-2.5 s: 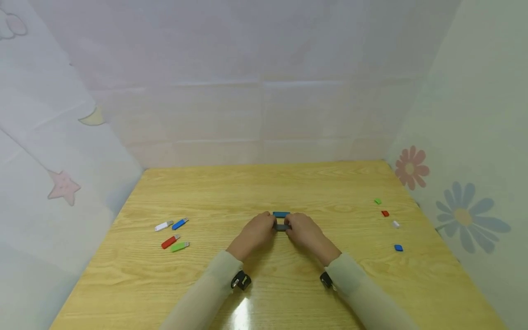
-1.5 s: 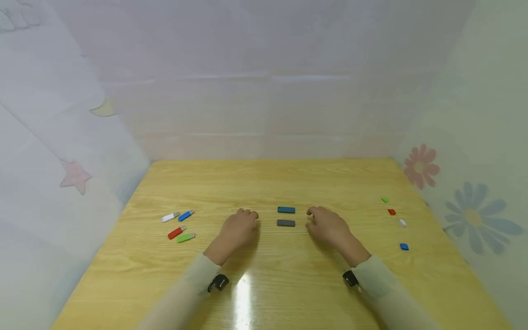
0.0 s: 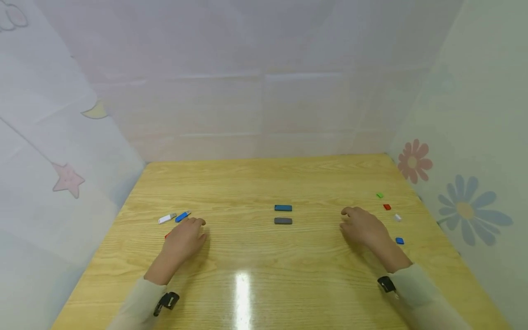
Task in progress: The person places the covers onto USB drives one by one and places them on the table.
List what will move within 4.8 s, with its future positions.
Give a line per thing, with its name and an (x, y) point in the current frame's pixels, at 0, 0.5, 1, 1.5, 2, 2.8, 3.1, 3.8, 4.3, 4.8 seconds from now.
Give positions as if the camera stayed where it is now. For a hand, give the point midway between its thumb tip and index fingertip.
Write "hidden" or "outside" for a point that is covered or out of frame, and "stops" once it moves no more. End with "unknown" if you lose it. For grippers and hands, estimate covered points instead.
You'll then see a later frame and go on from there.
red USB drive: (167, 236) (167, 236) (167, 236) (167, 236) (174, 232) (175, 231) (174, 231) (174, 226) (182, 223) (191, 222)
red USB cap: (387, 207) (387, 207) (387, 207) (387, 207) (387, 207) (386, 204) (388, 202) (389, 198) (384, 200) (375, 202)
left hand: (210, 232) (194, 233) (182, 232) (178, 234) (177, 236) (179, 236) (177, 237) (178, 230) (187, 227) (197, 226)
right hand: (347, 222) (365, 218) (380, 212) (391, 210) (396, 208) (395, 207) (396, 205) (396, 201) (390, 203) (378, 205)

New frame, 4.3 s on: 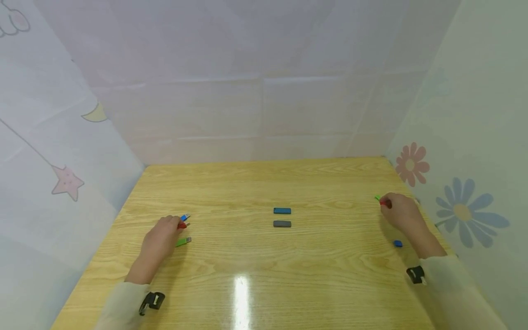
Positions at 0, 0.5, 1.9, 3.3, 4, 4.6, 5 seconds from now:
red USB drive: (182, 225) (191, 224) (224, 219) (255, 220) (266, 223) (274, 226) (277, 227)
red USB cap: (383, 203) (373, 204) (345, 209) (311, 217) (300, 222) (293, 225) (289, 225)
left hand: (186, 229) (196, 229) (231, 223) (260, 226) (272, 228) (278, 231) (283, 230)
right hand: (389, 205) (377, 207) (349, 212) (315, 220) (305, 224) (296, 227) (293, 228)

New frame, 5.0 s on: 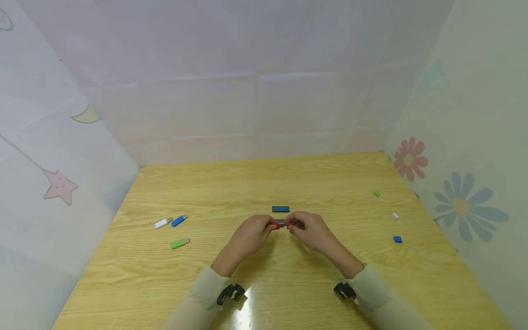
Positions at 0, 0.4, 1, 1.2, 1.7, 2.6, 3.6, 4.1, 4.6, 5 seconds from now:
red USB drive: (276, 226) (277, 227) (276, 228) (277, 228) (278, 228) (280, 225) (280, 228) (281, 232) (282, 236) (281, 236)
red USB cap: (288, 225) (287, 226) (287, 226) (286, 226) (285, 227) (286, 225) (289, 228) (289, 232) (289, 236) (289, 236)
right hand: (292, 227) (290, 228) (290, 228) (290, 228) (289, 228) (287, 227) (289, 233) (292, 237) stops

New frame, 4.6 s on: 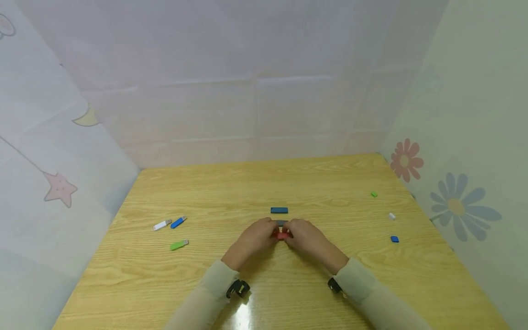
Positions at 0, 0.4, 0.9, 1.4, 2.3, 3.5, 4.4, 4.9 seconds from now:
left hand: (283, 238) (283, 238) (272, 235) (253, 238) (222, 243) (195, 243) (189, 248) (190, 249)
right hand: (290, 241) (290, 240) (290, 236) (305, 228) (332, 215) (366, 199) (377, 193) (377, 194)

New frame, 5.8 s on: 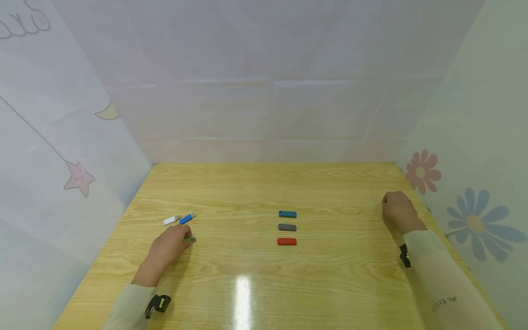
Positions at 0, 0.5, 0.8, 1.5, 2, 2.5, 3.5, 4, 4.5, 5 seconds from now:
green USB drive: (188, 241) (191, 236) (195, 236) (204, 235) (216, 235) (233, 235) (253, 240) (260, 242) (269, 244) (277, 246)
green USB cap: (381, 201) (381, 200) (379, 202) (360, 210) (347, 218) (335, 226) (314, 238) (303, 243) (299, 244) (295, 246)
left hand: (195, 245) (197, 240) (202, 239) (212, 238) (224, 239) (240, 239) (259, 244) (267, 245) (275, 246) (283, 247)
right hand: (393, 204) (388, 203) (385, 204) (365, 213) (351, 220) (340, 228) (319, 240) (307, 246) (304, 247) (298, 248)

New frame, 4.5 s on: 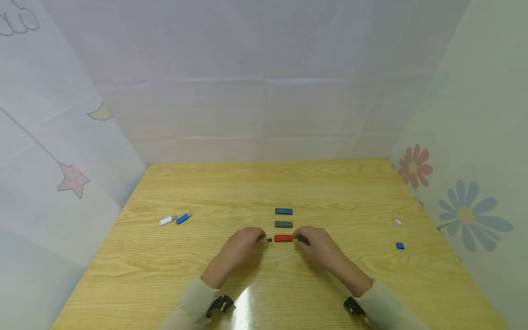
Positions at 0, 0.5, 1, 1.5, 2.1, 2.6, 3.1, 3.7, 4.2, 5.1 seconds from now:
green USB drive: (265, 240) (273, 242) (277, 242) (279, 242) (281, 242) (281, 241) (281, 239) (284, 243) (284, 249) (285, 252)
green USB cap: (295, 240) (290, 242) (288, 242) (288, 242) (286, 242) (285, 241) (286, 239) (291, 243) (292, 249) (292, 251)
left hand: (271, 243) (279, 244) (282, 244) (285, 245) (287, 245) (288, 243) (289, 242) (287, 243) (284, 250) (286, 252)
right hand: (300, 243) (294, 245) (292, 244) (292, 245) (291, 244) (290, 242) (291, 240) (293, 246) (296, 252) (296, 257)

